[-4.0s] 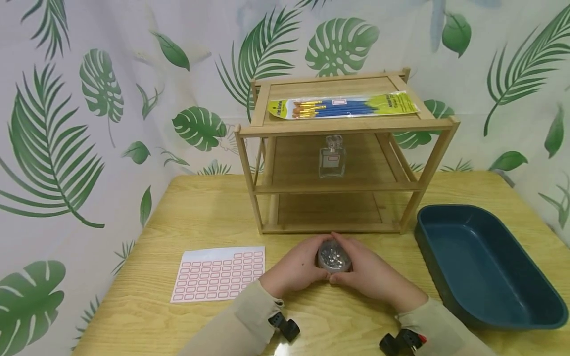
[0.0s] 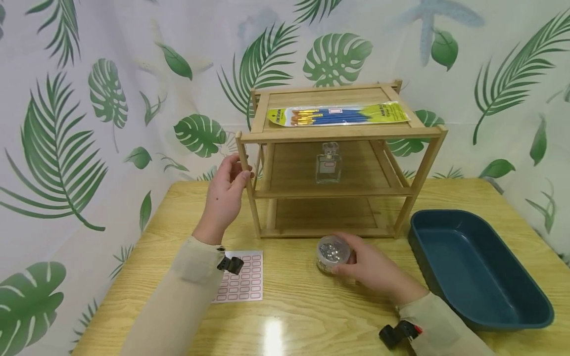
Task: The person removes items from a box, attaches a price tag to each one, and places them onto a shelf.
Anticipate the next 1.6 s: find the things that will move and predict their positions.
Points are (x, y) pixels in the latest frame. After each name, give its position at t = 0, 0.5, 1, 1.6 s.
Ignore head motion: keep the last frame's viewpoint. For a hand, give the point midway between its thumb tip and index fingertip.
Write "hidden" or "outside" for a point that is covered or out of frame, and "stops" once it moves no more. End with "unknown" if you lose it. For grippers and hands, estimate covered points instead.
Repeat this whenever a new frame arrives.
small round clear container of metal tacks: (333, 253) (328, 225) (324, 211) (327, 212)
right hand: (335, 243) (332, 218) (331, 205) (334, 206)

